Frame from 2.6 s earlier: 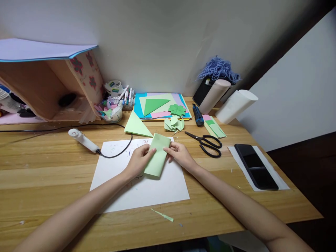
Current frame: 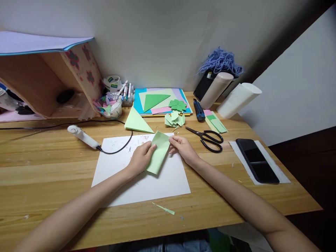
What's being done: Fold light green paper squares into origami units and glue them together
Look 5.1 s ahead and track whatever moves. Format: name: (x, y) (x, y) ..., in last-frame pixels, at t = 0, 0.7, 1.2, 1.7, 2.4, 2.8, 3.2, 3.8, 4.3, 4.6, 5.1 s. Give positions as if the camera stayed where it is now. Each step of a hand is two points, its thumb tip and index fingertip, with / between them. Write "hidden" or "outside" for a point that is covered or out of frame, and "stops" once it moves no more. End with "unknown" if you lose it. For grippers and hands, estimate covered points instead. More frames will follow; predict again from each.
light green paper square: (158, 153) (160, 163) (157, 150) (157, 152) (157, 153) (158, 153) (160, 136) (153, 143) (157, 150) (159, 157) (161, 157)
left hand: (156, 145)/(153, 153) (161, 155)/(153, 163) (153, 143)/(152, 150) (155, 145)/(152, 152) (156, 145)/(152, 153) (158, 149)/(156, 152) (161, 149)/(159, 147) (154, 144)/(150, 155) (155, 148)/(148, 156) (158, 156)/(154, 159) (157, 145)/(156, 149)
right hand: (168, 139)/(166, 142) (165, 144)/(167, 150) (158, 156)/(157, 155) (161, 147)/(163, 151) (168, 140)/(170, 144) (167, 146)/(167, 147) (170, 138)/(169, 137) (163, 146)/(163, 145) (167, 145)/(168, 135) (163, 150)/(161, 145) (162, 147)/(164, 149)

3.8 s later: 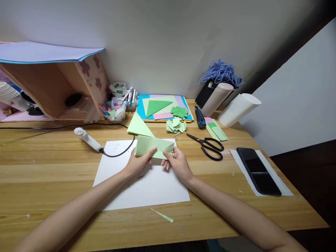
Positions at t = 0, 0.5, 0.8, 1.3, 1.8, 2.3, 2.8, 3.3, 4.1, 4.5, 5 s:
light green paper square: (155, 148) (158, 155) (160, 162) (161, 162) (162, 164) (162, 167) (162, 169) (162, 169) (162, 168) (162, 167) (160, 163)
left hand: (156, 149)/(151, 160) (156, 153)/(149, 160) (159, 161)/(155, 163) (159, 150)/(158, 154) (161, 151)/(158, 147) (161, 152)/(155, 146) (161, 154)/(155, 147) (161, 154)/(155, 147) (159, 150)/(157, 149) (157, 146)/(158, 151) (166, 158)/(171, 156)
right hand: (164, 151)/(164, 151) (168, 150)/(169, 141) (164, 155)/(162, 150) (163, 153)/(165, 154) (164, 150)/(168, 150) (164, 149)/(167, 150) (164, 151)/(166, 152) (164, 150)/(166, 151) (164, 150)/(167, 151) stops

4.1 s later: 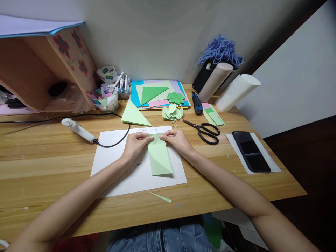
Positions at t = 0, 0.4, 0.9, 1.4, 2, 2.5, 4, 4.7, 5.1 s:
light green paper square: (159, 155) (159, 154) (156, 151) (153, 147) (154, 157) (159, 145) (157, 138) (160, 143) (157, 133)
left hand: (155, 137)/(153, 137) (153, 134)/(154, 138) (162, 145)/(167, 143) (151, 133)/(165, 144) (160, 144)/(167, 156) (156, 141)/(159, 148) (152, 137)/(153, 130) (153, 136)/(155, 142) (147, 133)/(150, 131)
right hand: (160, 137)/(163, 138) (160, 136)/(164, 138) (163, 133)/(166, 137) (164, 133)/(166, 136) (159, 141)/(159, 136) (167, 131)/(168, 131) (172, 141)/(174, 142) (171, 136)/(174, 133) (171, 138)/(165, 130)

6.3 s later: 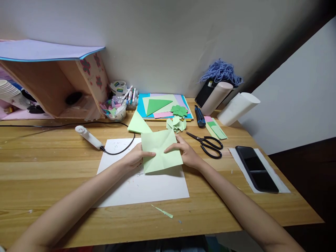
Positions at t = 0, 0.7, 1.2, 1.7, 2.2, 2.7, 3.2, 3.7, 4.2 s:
light green paper square: (161, 151) (160, 153) (163, 145) (161, 148) (161, 149) (159, 153) (156, 159) (160, 154) (160, 154)
left hand: (157, 155)/(160, 144) (158, 154)/(160, 147) (156, 149)/(157, 142) (156, 146)/(155, 143) (155, 146)/(155, 149) (155, 151)/(155, 149) (155, 152)/(155, 155) (155, 148)/(154, 151) (156, 147)/(159, 147)
right hand: (170, 157)/(166, 153) (167, 161)/(166, 157) (169, 147)/(171, 150) (173, 143)/(175, 135) (173, 143)/(176, 145) (170, 147)/(174, 149) (166, 151)/(172, 154) (166, 149)/(162, 147) (160, 156)/(157, 157)

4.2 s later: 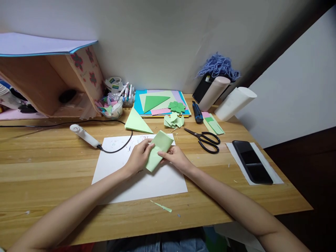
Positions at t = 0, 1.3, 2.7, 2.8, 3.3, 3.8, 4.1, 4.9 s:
light green paper square: (158, 150) (158, 148) (158, 156) (157, 162) (153, 151) (159, 159) (157, 153) (171, 141)
left hand: (153, 144)/(157, 144) (153, 144)/(156, 142) (155, 144)/(148, 130) (157, 149)/(155, 137) (150, 141)/(149, 144) (158, 151)/(157, 151) (154, 145)/(153, 147) (143, 138)/(143, 139)
right hand: (158, 153)/(155, 154) (161, 146)/(161, 151) (161, 151)/(164, 155) (160, 155)/(164, 159) (171, 138)/(171, 142) (162, 150)/(160, 152) (170, 143)/(171, 144) (178, 133)/(178, 135)

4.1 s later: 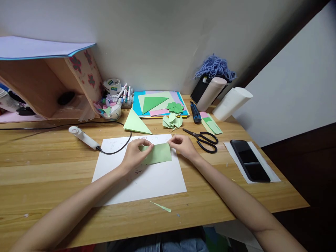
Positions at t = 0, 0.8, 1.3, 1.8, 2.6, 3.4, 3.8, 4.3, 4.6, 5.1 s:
light green paper square: (156, 153) (170, 141) (162, 149) (158, 141) (155, 147) (155, 145) stops
left hand: (153, 145)/(152, 148) (142, 139)/(142, 140) (157, 160)/(156, 154) (148, 144)/(148, 144) (147, 145)/(153, 144) (153, 152)/(149, 155) (154, 152)/(147, 153) (154, 151)/(146, 152) (155, 150)/(146, 152) (150, 153)/(144, 151)
right hand: (169, 143)/(170, 145) (177, 134)/(177, 136) (170, 140)/(167, 141) (173, 134)/(170, 135) (173, 156)/(171, 158) (166, 149)/(173, 150) (167, 148)/(175, 150) (167, 146)/(173, 148) (166, 145)/(172, 146) (167, 144)/(172, 144)

